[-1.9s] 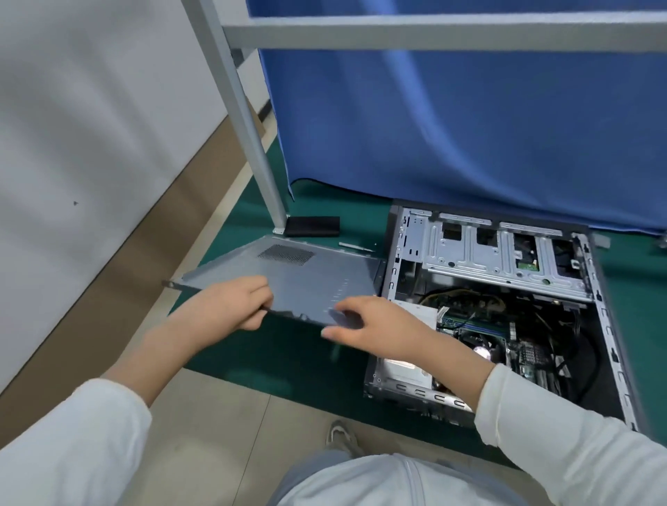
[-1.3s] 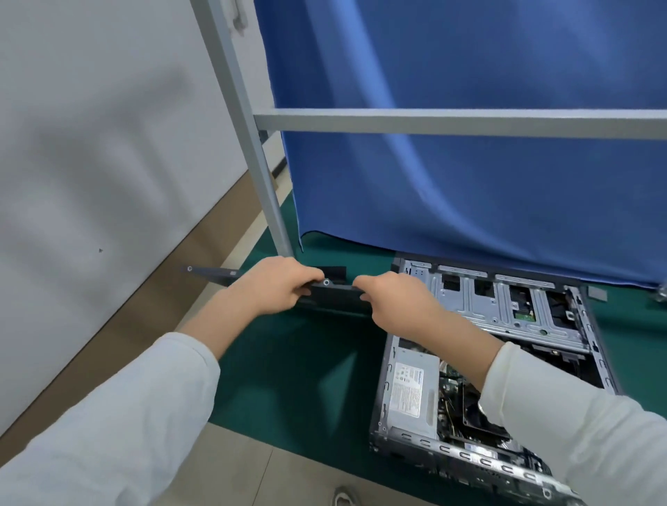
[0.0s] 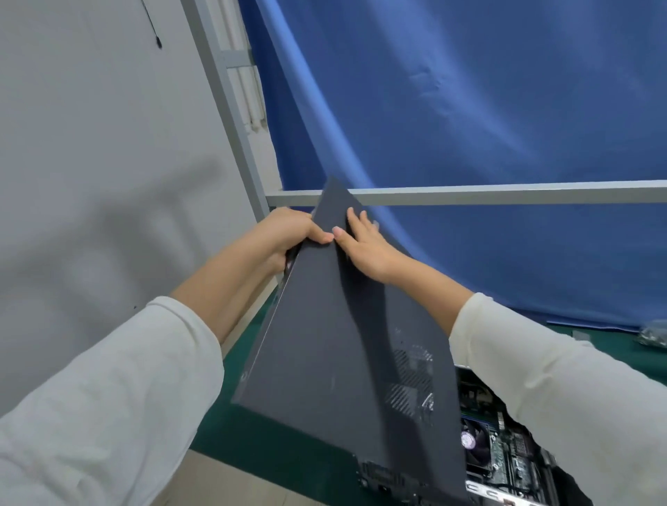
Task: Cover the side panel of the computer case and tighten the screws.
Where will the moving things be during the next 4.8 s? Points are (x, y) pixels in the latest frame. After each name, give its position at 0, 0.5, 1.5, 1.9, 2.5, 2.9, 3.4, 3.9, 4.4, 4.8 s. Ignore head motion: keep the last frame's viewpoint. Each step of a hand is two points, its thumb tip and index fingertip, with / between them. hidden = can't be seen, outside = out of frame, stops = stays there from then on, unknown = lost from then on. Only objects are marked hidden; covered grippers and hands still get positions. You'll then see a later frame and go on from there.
dark gray computer side panel: (349, 355) (438, 362) (480, 358) (475, 342) (469, 377) (470, 395) (466, 406) (465, 401) (467, 393) (467, 394)
left hand: (328, 243)/(334, 232) (370, 342)/(366, 325) (446, 411)/(425, 342) (387, 348)/(435, 333) (395, 425)/(438, 405) (394, 461)/(438, 437) (388, 480)/(434, 457) (380, 474)/(426, 446) (387, 467)/(431, 436) (432, 476)/(432, 473)
right hand: (333, 230)/(350, 210) (368, 335)/(368, 312) (508, 413)/(451, 356) (542, 388)/(479, 335) (537, 474)/(482, 409) outside/(485, 438) outside/(484, 462) outside/(482, 450) outside/(483, 440) (491, 470)/(485, 479)

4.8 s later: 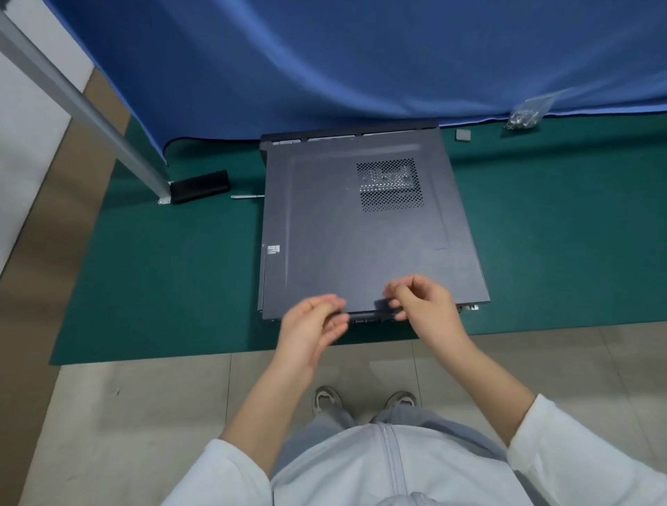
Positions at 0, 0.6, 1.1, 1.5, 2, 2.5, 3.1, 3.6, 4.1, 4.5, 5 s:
left hand: (340, 304)/(340, 301) (323, 291)/(322, 305) (302, 309)/(303, 310) (303, 302)/(304, 301) (299, 287)/(305, 301) (293, 297)/(305, 313) (284, 312)/(285, 313) (282, 303)/(288, 318) (283, 289)/(297, 311) (282, 279)/(291, 297) (278, 280)/(293, 294)
right hand: (391, 281)/(386, 290) (397, 284)/(396, 292) (410, 295)/(409, 302) (407, 287)/(411, 294) (404, 283)/(401, 302) (410, 289)/(403, 311) (419, 309)/(414, 315) (417, 301)/(411, 310) (415, 288)/(412, 296) (423, 275)/(422, 287) (426, 267)/(422, 280)

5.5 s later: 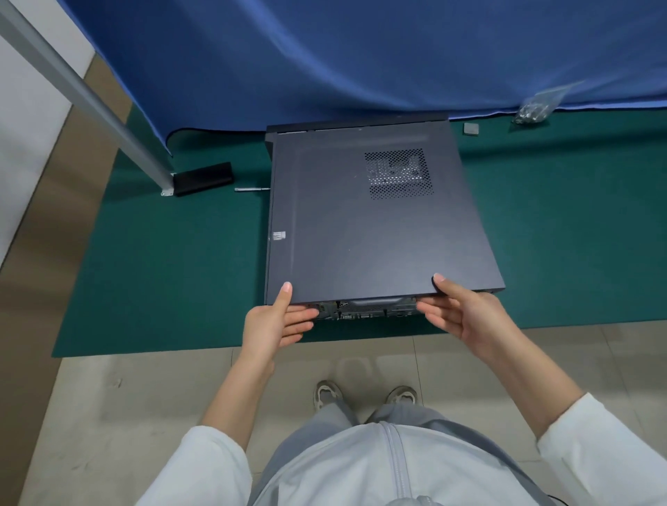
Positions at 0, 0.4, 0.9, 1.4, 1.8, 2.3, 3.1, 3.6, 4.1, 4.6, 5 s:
left hand: (288, 281)/(307, 307) (324, 291)/(299, 296) (358, 292)/(362, 242) (341, 290)/(364, 237) (346, 290)/(363, 238) (341, 288)/(368, 243) (314, 305)/(353, 257) (316, 280)/(354, 233) (311, 280)/(348, 237) (320, 291)/(360, 252) (307, 286)/(351, 244)
right hand: (431, 277)/(427, 290) (418, 279)/(437, 290) (384, 296)/(359, 243) (386, 293)/(365, 227) (392, 290)/(366, 226) (385, 298)/(365, 238) (384, 305)/(359, 256) (391, 285)/(366, 235) (388, 287)/(361, 235) (392, 303)/(373, 252) (402, 307)/(377, 263)

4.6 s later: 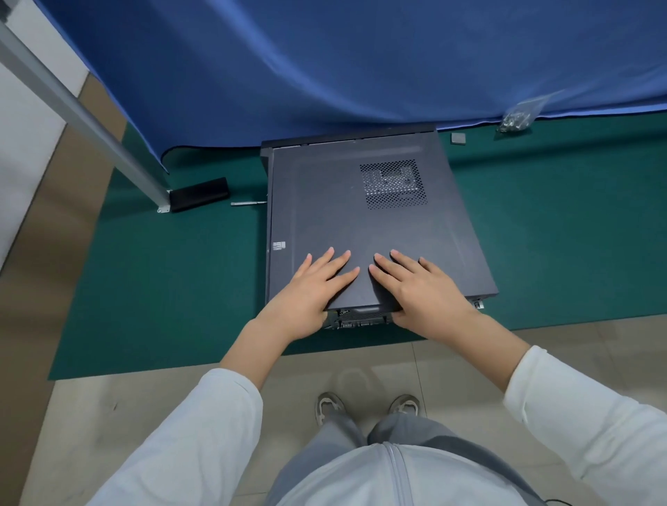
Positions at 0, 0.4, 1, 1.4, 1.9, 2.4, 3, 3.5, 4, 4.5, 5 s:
dark gray computer side panel: (368, 219) (369, 216) (370, 241) (369, 246) (369, 254) (367, 231) (368, 233) (364, 222) stops
left hand: (320, 300)/(357, 259) (308, 296)/(349, 252) (300, 332)/(349, 290) (304, 340)/(347, 300) (305, 352)/(350, 311) (306, 323)/(347, 279) (307, 326)/(346, 283) (299, 310)/(339, 269) (296, 310)/(340, 269) (296, 310)/(341, 270) (312, 313)/(273, 259)
right hand: (391, 309)/(370, 259) (402, 312)/(375, 270) (454, 323)/(409, 276) (452, 334)/(408, 287) (455, 343)/(410, 298) (443, 314)/(400, 262) (440, 315)/(403, 266) (443, 303)/(402, 252) (445, 303)/(404, 251) (440, 305)/(404, 253) (423, 306)/(441, 249)

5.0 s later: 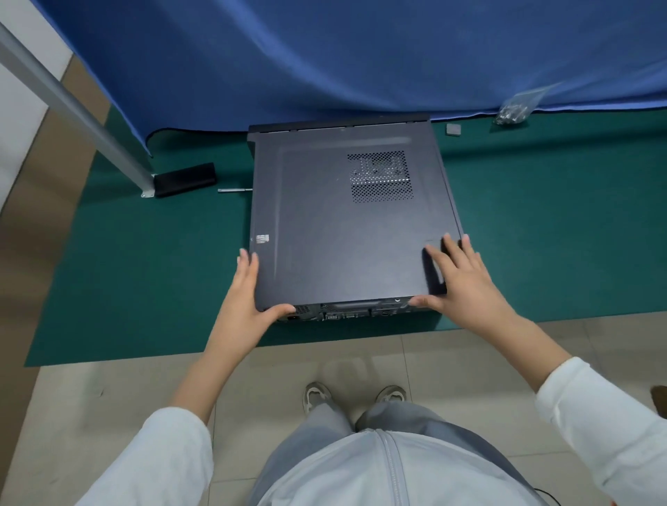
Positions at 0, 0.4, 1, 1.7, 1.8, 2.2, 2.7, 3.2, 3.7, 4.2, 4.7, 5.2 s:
slim silver screwdriver: (236, 190) (236, 190) (236, 190) (236, 190) (236, 190) (236, 190) (236, 190) (243, 196) (238, 137) (266, 149) (263, 152) (284, 144)
small screw: hidden hidden hidden hidden hidden hidden (255, 181) (255, 181) (255, 181) (255, 181) (254, 180) (225, 144)
left hand: (294, 304)/(255, 248) (289, 301)/(246, 264) (284, 300)/(244, 270) (270, 302)/(245, 273) (272, 302)/(246, 273) (237, 258)/(245, 264) (222, 198)/(225, 189) (237, 194)/(237, 191) (235, 133)/(239, 130) (234, 171)/(233, 168) (256, 182)/(254, 180) (228, 151)/(224, 149)
right hand: (407, 299)/(428, 241) (411, 293)/(441, 244) (428, 288)/(468, 247) (439, 290)/(470, 250) (437, 291)/(469, 248) (370, 232)/(368, 212) (254, 155)/(262, 159) (252, 148)/(263, 157) (245, 153)/(238, 116) (247, 138)/(257, 146) (248, 141)/(258, 150) (268, 132)/(264, 133)

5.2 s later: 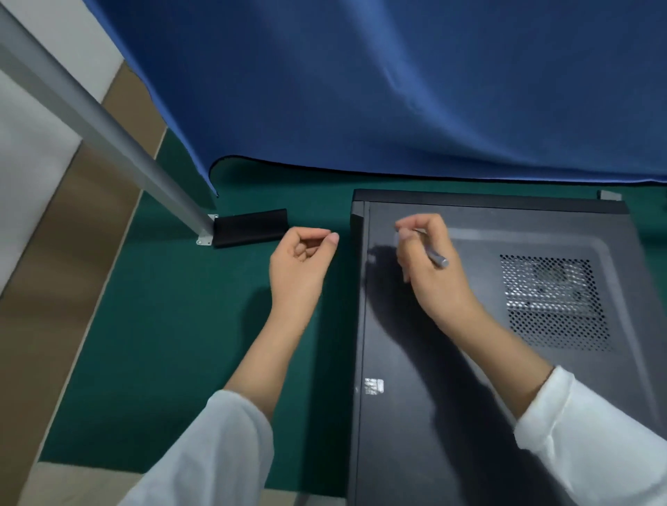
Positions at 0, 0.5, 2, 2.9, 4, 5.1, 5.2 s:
slim silver screwdriver: (429, 251) outside outside outside outside stops
small screw: (333, 232) (652, 472) outside hidden outside stops
left hand: (332, 235)/(328, 235) (611, 441)/(636, 444) outside outside outside outside outside
right hand: (405, 227)/(399, 229) outside outside outside outside outside outside

